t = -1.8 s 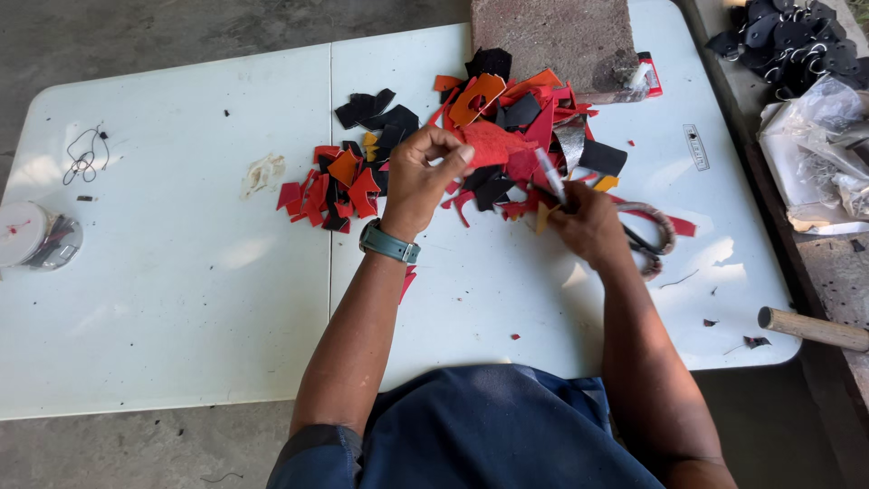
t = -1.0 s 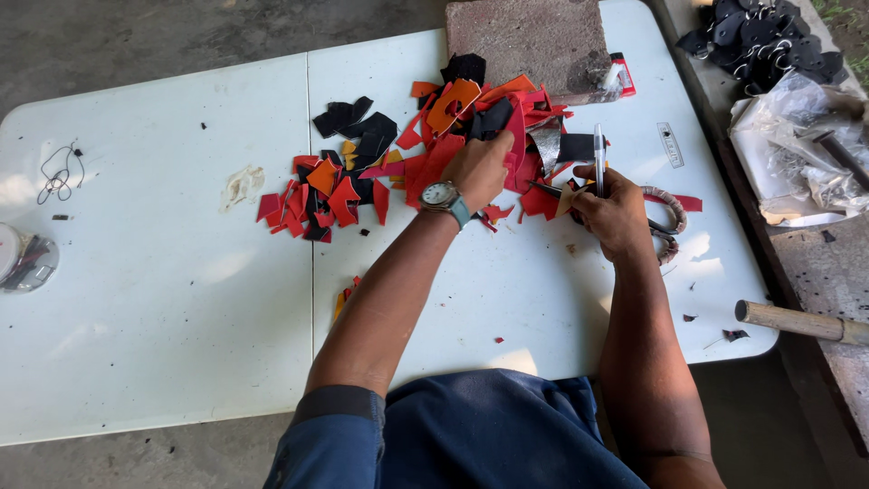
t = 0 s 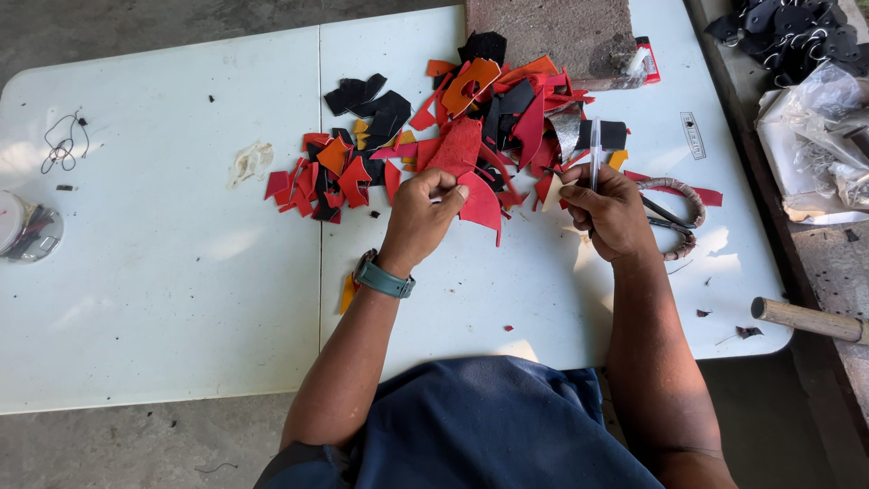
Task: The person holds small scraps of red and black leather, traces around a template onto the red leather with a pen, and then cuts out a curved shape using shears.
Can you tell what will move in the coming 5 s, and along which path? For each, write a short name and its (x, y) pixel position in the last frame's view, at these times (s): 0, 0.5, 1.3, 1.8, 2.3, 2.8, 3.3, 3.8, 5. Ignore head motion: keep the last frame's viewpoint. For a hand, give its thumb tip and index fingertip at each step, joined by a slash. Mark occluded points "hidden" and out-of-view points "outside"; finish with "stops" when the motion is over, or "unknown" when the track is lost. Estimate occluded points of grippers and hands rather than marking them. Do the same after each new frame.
clear ballpoint pen: (595, 166) (543, 182) (542, 178) (552, 175) (537, 185) (520, 197) (556, 186) (563, 190) (500, 259)
small beige template: (554, 193) (522, 228) (520, 230) (525, 219) (499, 238) (493, 254) (480, 260) (479, 260) (450, 251)
small crimson leather piece: (479, 202) (495, 218) (495, 216) (499, 196) (479, 240) (492, 249) (486, 261) (484, 262) (476, 257)
left hand: (467, 187)/(462, 188) (489, 199)/(473, 174) (491, 222)/(476, 197) (489, 204)/(482, 177) (472, 240)/(470, 202) (490, 245)/(489, 202) (486, 254)/(485, 207) (482, 282)/(478, 250) (455, 272)/(444, 236)
right hand: (567, 191)/(568, 182) (520, 218)/(518, 222) (521, 202)/(522, 214) (524, 204)/(523, 211) (509, 233)/(517, 203) (499, 246)/(511, 218) (533, 198)/(517, 204) (543, 189)/(517, 208) (484, 287)/(494, 242)

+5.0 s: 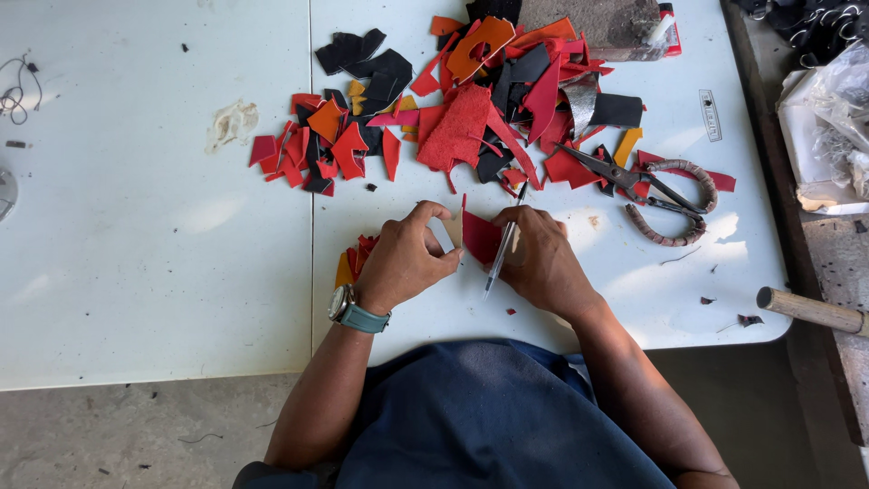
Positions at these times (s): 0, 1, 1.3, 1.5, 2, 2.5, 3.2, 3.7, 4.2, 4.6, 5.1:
clear ballpoint pen: (505, 240) (530, 236) (566, 242) (575, 241) (649, 269) (687, 298) (671, 366) (669, 371) (669, 372) (658, 364) (657, 364)
small beige template: (452, 231) (474, 226) (495, 222) (505, 222) (598, 251) (641, 272) (650, 281) stops
small crimson leather piece: (481, 238) (487, 225) (502, 221) (509, 220) (581, 250) (621, 279) (621, 286) stops
left hand: (457, 253)/(445, 214) (478, 253)/(467, 211) (496, 249)/(488, 206) (507, 250)/(501, 203) (585, 280)/(594, 233) (633, 293)/(640, 253) (639, 302)/(648, 265) (622, 306)/(654, 234) (640, 303)/(655, 264) (645, 297)/(670, 254) (641, 298)/(666, 251)
right hand: (487, 269)/(500, 221) (515, 226)/(534, 210) (545, 226)/(562, 211) (553, 225)/(574, 208) (629, 255)/(655, 247) (671, 287)/(695, 282) (650, 353)/(666, 339) (645, 357)/(663, 344) (648, 354)/(664, 340) (636, 356)/(651, 336) (637, 354)/(652, 335)

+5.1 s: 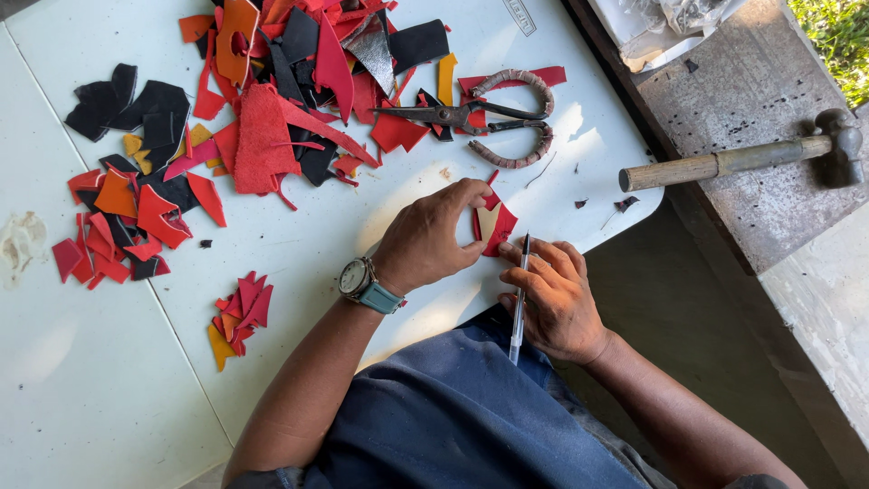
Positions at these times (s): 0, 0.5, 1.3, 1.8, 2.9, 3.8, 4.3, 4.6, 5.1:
clear ballpoint pen: (520, 300) (520, 299) (518, 295) (521, 295) (507, 194) (487, 193) (487, 185) (537, 174) (529, 186)
left hand: (484, 245)/(485, 192) (484, 241)/(488, 219) (485, 246)/(483, 235) (454, 250)/(487, 226) (512, 253)/(526, 248) (535, 261)/(537, 252) (527, 263)/(526, 239) (513, 277)/(507, 249) (505, 275)/(500, 237)
right hand: (502, 298)/(506, 276) (504, 296)/(504, 276) (500, 295)/(503, 275) (503, 294)/(507, 274) (500, 248)/(483, 233) (489, 227)/(480, 216) (495, 225)/(475, 212) (516, 180)/(516, 174) (506, 204)/(503, 198)

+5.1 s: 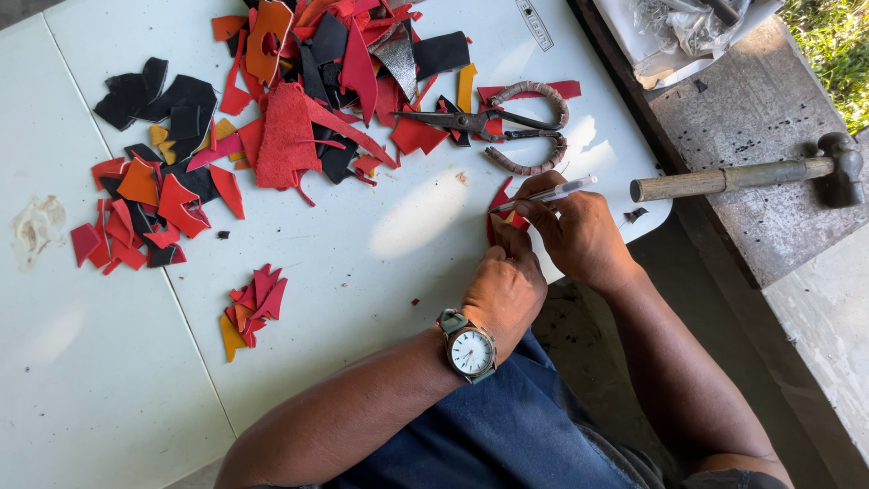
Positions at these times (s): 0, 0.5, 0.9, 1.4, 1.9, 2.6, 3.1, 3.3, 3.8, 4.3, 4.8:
clear ballpoint pen: (546, 194) (543, 197) (547, 196) (544, 189) (559, 187) (552, 198) (544, 226) (542, 229) (539, 235) (540, 235) (548, 242)
left hand: (517, 282)/(513, 244) (513, 290)/(508, 255) (516, 280)/(510, 246) (505, 293)/(499, 265) (504, 255)/(496, 256) (495, 236)/(498, 244) (494, 232)/(496, 240) (496, 232)/(497, 241) (497, 232)/(496, 239) (496, 235)/(496, 238) (500, 224)/(497, 219)
right hand: (522, 211)/(519, 204) (526, 211)/(521, 200) (529, 212)/(529, 200) (529, 207)/(529, 193) (535, 202)/(544, 188) (532, 211)/(538, 197) (524, 238)/(521, 227) (518, 243)/(516, 239) (515, 249)/(514, 241) (516, 250)/(515, 238) (525, 261)/(534, 256)

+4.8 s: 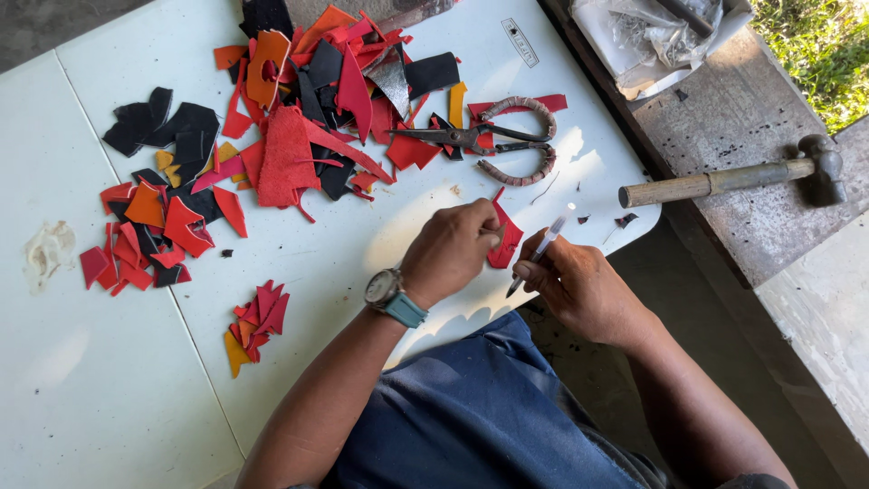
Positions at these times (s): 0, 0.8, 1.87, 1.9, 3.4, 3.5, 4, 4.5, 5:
clear ballpoint pen: (540, 250) hidden (359, 325) stops
small crimson leather piece: (504, 236) (504, 236) (292, 216) (283, 214) (140, 261) (125, 250) (149, 226) (157, 225) (168, 223)
shears with wrapped handles: (483, 140) (483, 140) (464, 176) (456, 180) (352, 245) (348, 253) (337, 251) stops
left hand: (495, 234)/(492, 230) (439, 219)/(436, 207) (333, 216)/(316, 193) (329, 216)/(312, 193) (243, 194)/(254, 156) (247, 193)/(242, 152) (251, 183)/(235, 167) (252, 181)/(235, 162) (249, 177)/(262, 170)
right hand: (519, 268)/(528, 264) (463, 240)/(466, 225) (457, 224)/(472, 211) (447, 233)/(456, 217) (336, 278)/(348, 286) (337, 293)/(352, 285) (327, 292)/(342, 276) (322, 287)/(333, 264) (321, 280)/(340, 281)

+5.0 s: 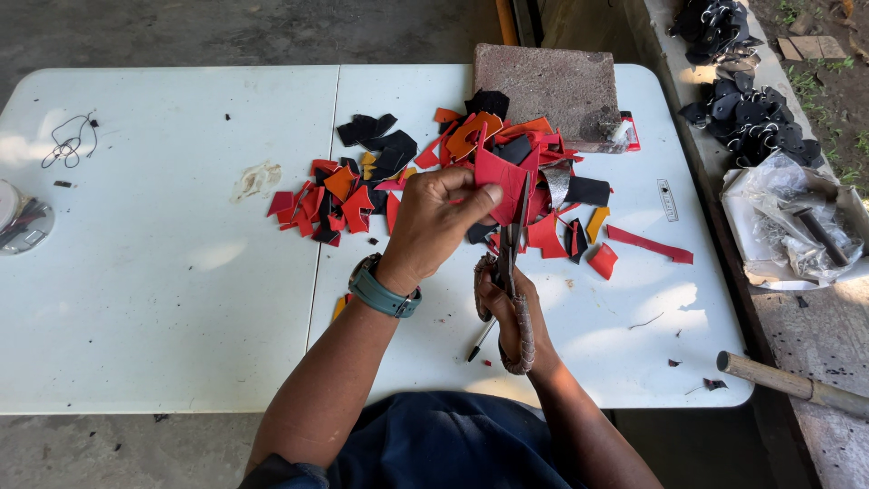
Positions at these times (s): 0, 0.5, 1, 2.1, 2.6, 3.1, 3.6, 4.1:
small crimson leather piece: (504, 182) (500, 188) (491, 193) (506, 216) (511, 219) (500, 213) (503, 250) (511, 226)
shears with wrapped handles: (509, 265) (511, 265) (515, 271) (521, 273) (514, 269) (504, 258) (576, 231) (585, 237)
left hand: (499, 191)/(501, 192) (494, 197)/(498, 199) (487, 200)/(488, 203) (505, 218)/(498, 227) (508, 220)/(509, 224) (498, 209)/(502, 213) (484, 264)/(484, 255) (493, 225)/(494, 226)
right hand: (484, 284)/(488, 294) (483, 283)/(489, 293) (494, 292)/(499, 300) (491, 286)/(497, 296) (490, 278)/(487, 287) (482, 270)/(485, 286) (508, 252)/(520, 244) (532, 238)/(541, 252)

